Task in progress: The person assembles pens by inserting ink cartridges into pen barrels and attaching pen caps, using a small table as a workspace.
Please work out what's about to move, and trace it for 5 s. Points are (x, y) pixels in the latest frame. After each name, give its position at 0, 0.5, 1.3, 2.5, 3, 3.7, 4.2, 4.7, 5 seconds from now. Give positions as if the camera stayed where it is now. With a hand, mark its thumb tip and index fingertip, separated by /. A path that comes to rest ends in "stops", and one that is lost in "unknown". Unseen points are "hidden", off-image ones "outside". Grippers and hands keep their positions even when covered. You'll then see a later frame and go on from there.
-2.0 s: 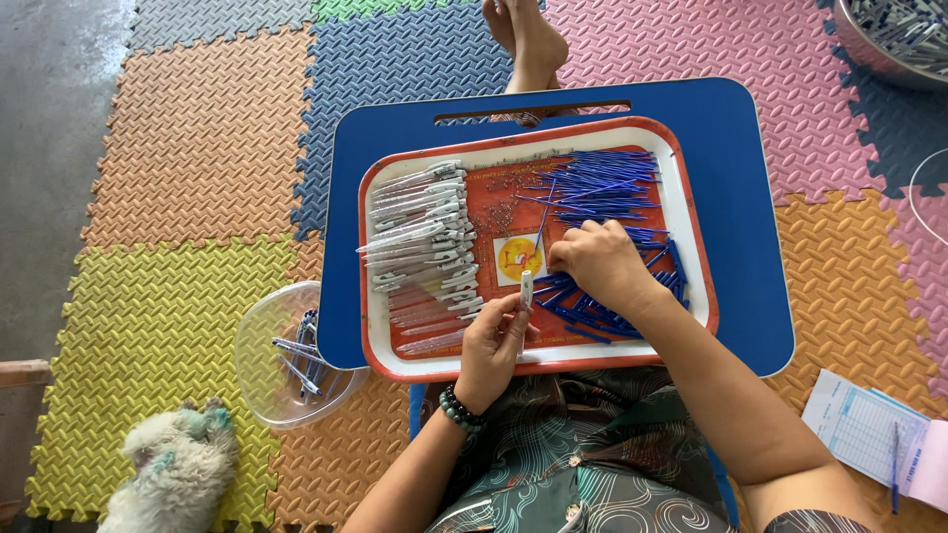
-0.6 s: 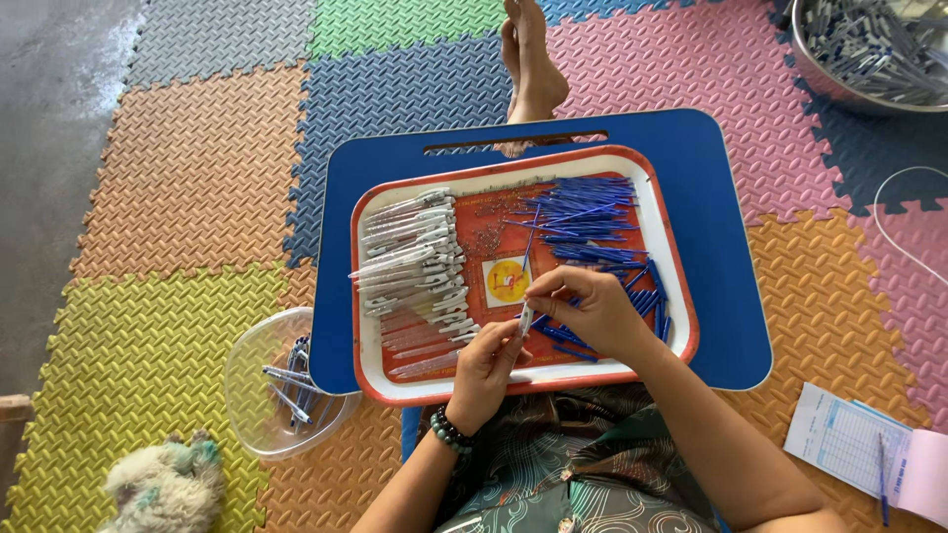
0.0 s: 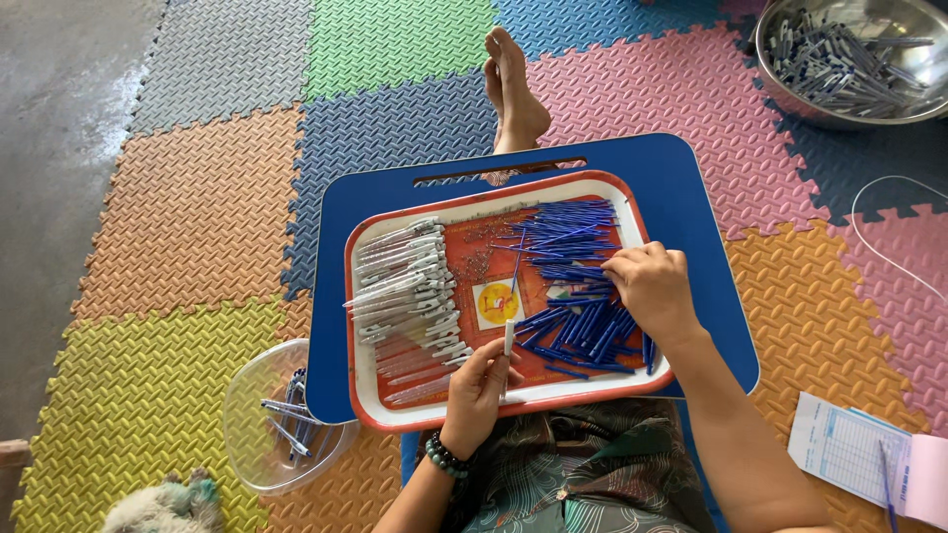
clear pen barrel with white clip: (508, 349) (512, 345) (508, 341) (516, 352) (519, 349) (520, 325) (512, 346) (520, 352) (516, 354)
thin blue ink cartridge: (581, 264) (576, 264) (558, 306) (523, 327) hidden hidden hidden hidden hidden
blue pen cap piece: hidden hidden hidden hidden hidden hidden (582, 307) (534, 330) (542, 331)
left hand: (504, 362)/(511, 343) (509, 366)/(510, 342) (505, 362)/(508, 337) (509, 370)/(517, 343) (509, 369)/(519, 347) (518, 345)/(521, 318) (511, 363)/(510, 334) stops
right hand: (607, 271)/(606, 266) (605, 276)/(605, 273) (600, 307)/(591, 297) (527, 331)/(524, 307) (533, 327)/(529, 321) (554, 302)/(542, 277) (584, 313)/(586, 304) (543, 339)/(521, 319) (548, 338)/(544, 322)

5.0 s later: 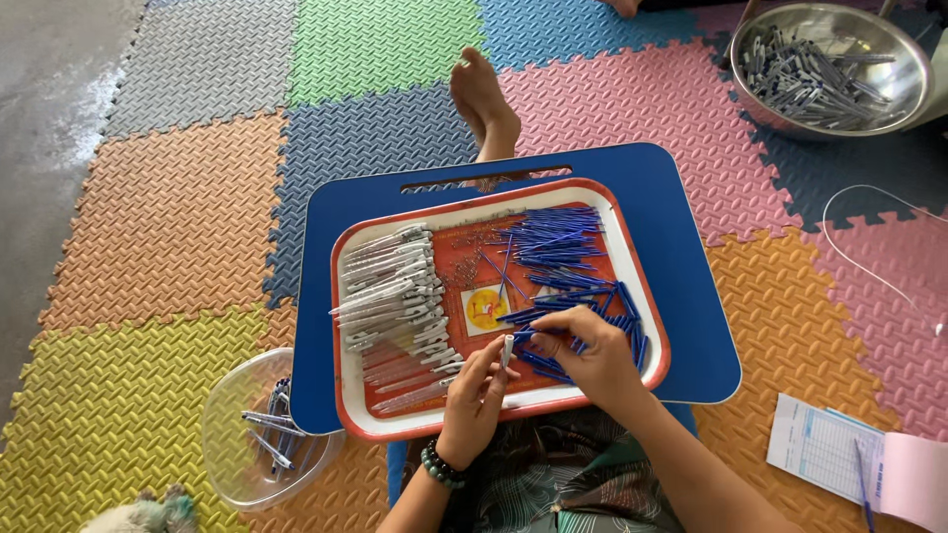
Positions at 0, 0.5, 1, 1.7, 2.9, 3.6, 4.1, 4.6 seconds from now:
clear pen barrel with white clip: (505, 358) (513, 357) (515, 358) (508, 350) (503, 355) (249, 384) hidden hidden
clear pen barrel with white clip: hidden hidden hidden hidden hidden hidden (426, 387) (428, 365)
blue pen cap piece: (530, 335) (532, 322) (528, 328) (519, 315) (509, 322) (244, 359) hidden hidden
left hand: (501, 373)/(503, 340) (505, 371)/(513, 342) (503, 370)/(512, 344) (502, 371)/(508, 340) (500, 372)/(504, 347) (256, 400)/(246, 384) (414, 399)/(414, 383) (413, 376)/(423, 359)
right hand: (536, 341)/(533, 325) (545, 313)/(539, 314) (532, 319)/(526, 320) (519, 303)/(512, 283) (508, 318)/(511, 319) (471, 337)/(472, 332) (456, 347)/(460, 332) (508, 327)/(512, 318)

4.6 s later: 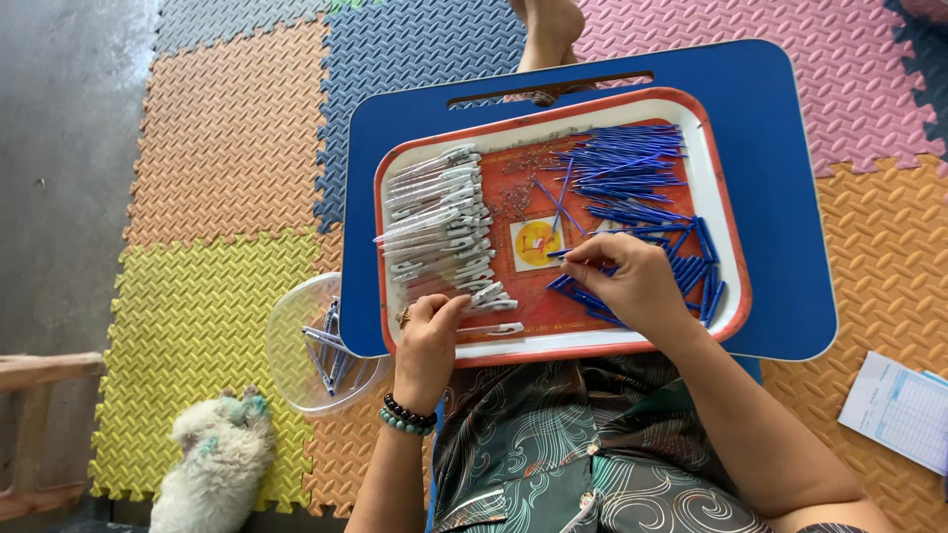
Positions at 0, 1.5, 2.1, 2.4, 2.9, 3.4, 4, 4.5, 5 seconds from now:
clear pen barrel with white clip: (471, 303) (547, 296) (548, 291) (545, 289) (548, 292) (553, 300) (549, 293) (552, 296) (556, 295)
thin blue ink cartridge: hidden hidden (641, 213) (619, 243) (611, 259) (578, 260) hidden hidden hidden
blue pen cap piece: hidden hidden hidden hidden hidden hidden (616, 254) (583, 271) (584, 257)
left hand: (456, 313)/(467, 297) (544, 315)/(545, 296) (540, 312)/(545, 291) (536, 311)/(542, 291) (540, 312)/(546, 292) (544, 319)/(552, 298) stops
right hand: (561, 270)/(566, 260) (647, 222)/(648, 218) (661, 217)/(663, 217) (647, 240)/(644, 240) (655, 252)/(651, 250) (591, 232)/(594, 223) (619, 254)/(618, 252) (600, 262)/(596, 261) (587, 252)/(589, 232)

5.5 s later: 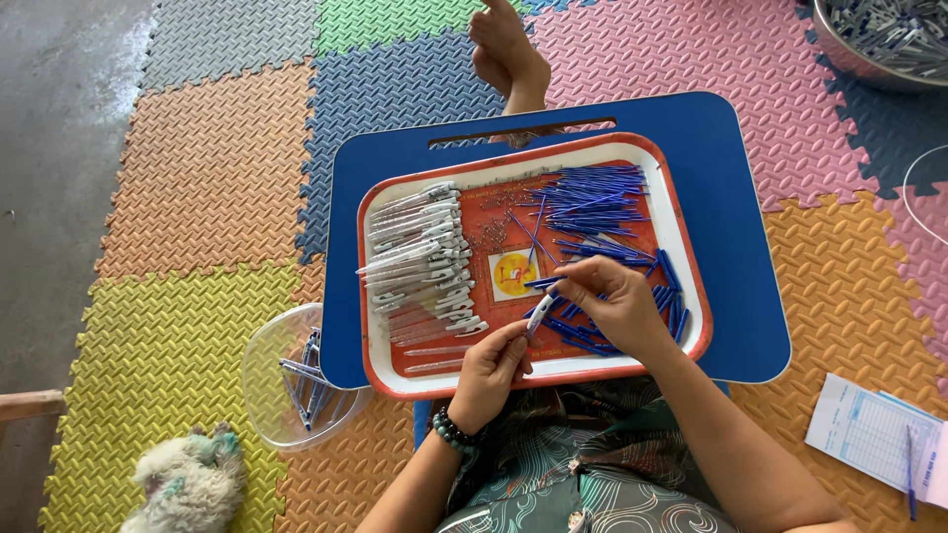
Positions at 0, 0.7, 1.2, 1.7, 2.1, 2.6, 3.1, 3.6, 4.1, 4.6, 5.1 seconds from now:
clear pen barrel with white clip: (536, 318) (535, 322) (534, 320) (535, 322) (537, 325) (537, 325) (539, 327) (540, 326) (404, 322) hidden hidden
left hand: (522, 340)/(534, 323) (522, 339)/(534, 323) (521, 341)/(532, 325) (517, 338)/(532, 328) (523, 342)/(536, 332) (524, 342)/(536, 331) (525, 344)/(537, 330) (526, 345)/(536, 331) (404, 343)/(415, 327) (338, 347)/(333, 329) (453, 353)/(456, 348)
right hand: (557, 285)/(555, 271) (556, 293)/(556, 297) (557, 295)/(548, 293) (539, 345)/(545, 342) (538, 347)/(547, 342) (539, 347)/(545, 340) (538, 349)/(547, 342) (538, 349)/(547, 340) (541, 345)/(543, 339) (504, 277)/(493, 271) (504, 280)/(512, 277)

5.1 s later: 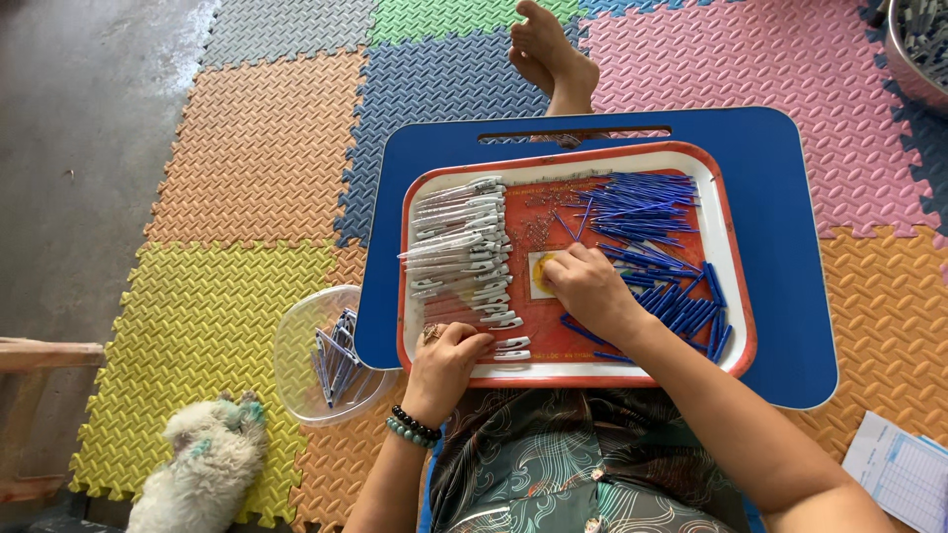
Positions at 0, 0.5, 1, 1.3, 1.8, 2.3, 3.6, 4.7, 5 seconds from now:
clear pen barrel with white clip: (493, 345) (560, 324) (574, 333) (577, 334) (571, 327) (565, 327) (567, 327) (577, 333) (564, 331)
thin blue ink cartridge: (569, 231) (569, 231) (569, 231) (569, 231) (572, 236) (620, 246) (616, 302) (611, 285) (592, 275)
left hand: (486, 346)/(489, 341) (550, 339)/(559, 322) (562, 341)/(572, 328) (563, 343)/(575, 330) (561, 344)/(572, 327) (559, 346)/(566, 326) (560, 346)/(569, 325) (566, 351)/(577, 333) (557, 349)/(568, 330)
right hand: (543, 280)/(551, 277) (580, 296)/(585, 277) (590, 311)/(589, 299) (594, 319)/(593, 309) (585, 254)/(595, 246) (611, 255)/(609, 234) (657, 310)/(640, 292) (622, 286)/(607, 278) (588, 285)/(602, 241)

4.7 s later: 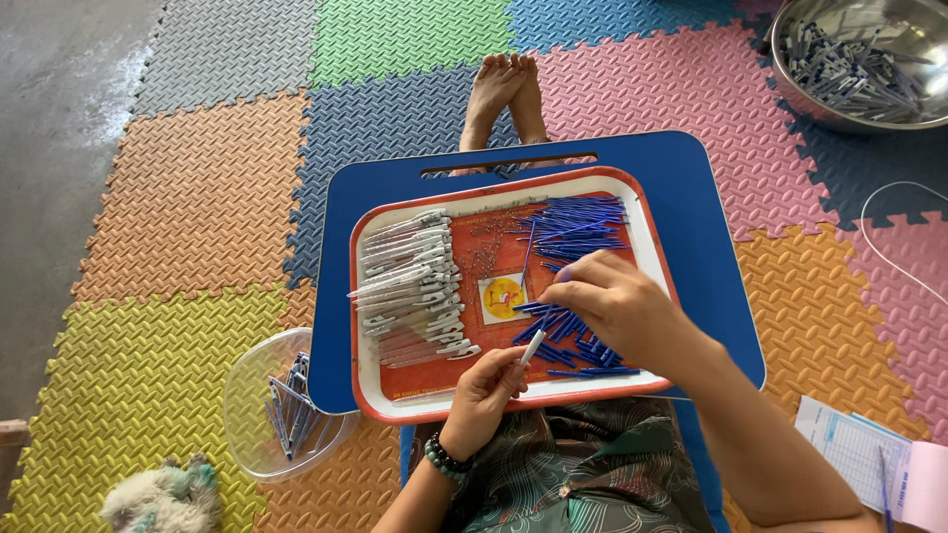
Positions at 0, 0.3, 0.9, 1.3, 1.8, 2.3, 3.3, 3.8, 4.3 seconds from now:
clear pen barrel with white clip: (529, 352) (517, 352) (509, 350) (507, 350) (506, 347) (508, 352) (524, 338) stops
thin blue ink cartridge: (551, 303) (533, 296) hidden hidden hidden hidden hidden hidden hidden
left hand: (520, 371)/(529, 352) (512, 370)/(521, 350) (506, 365)/(515, 349) (506, 362)/(513, 345) (506, 361)/(500, 330) (510, 365)/(511, 341) (519, 360)/(526, 341) stops
right hand: (562, 304)/(547, 297) (531, 305)/(539, 262) (533, 308)/(529, 291) (546, 314)/(548, 306) (557, 310)/(540, 288) (553, 314)/(550, 308) (530, 293)/(535, 283) (550, 297)/(557, 292) (537, 284)/(539, 281)

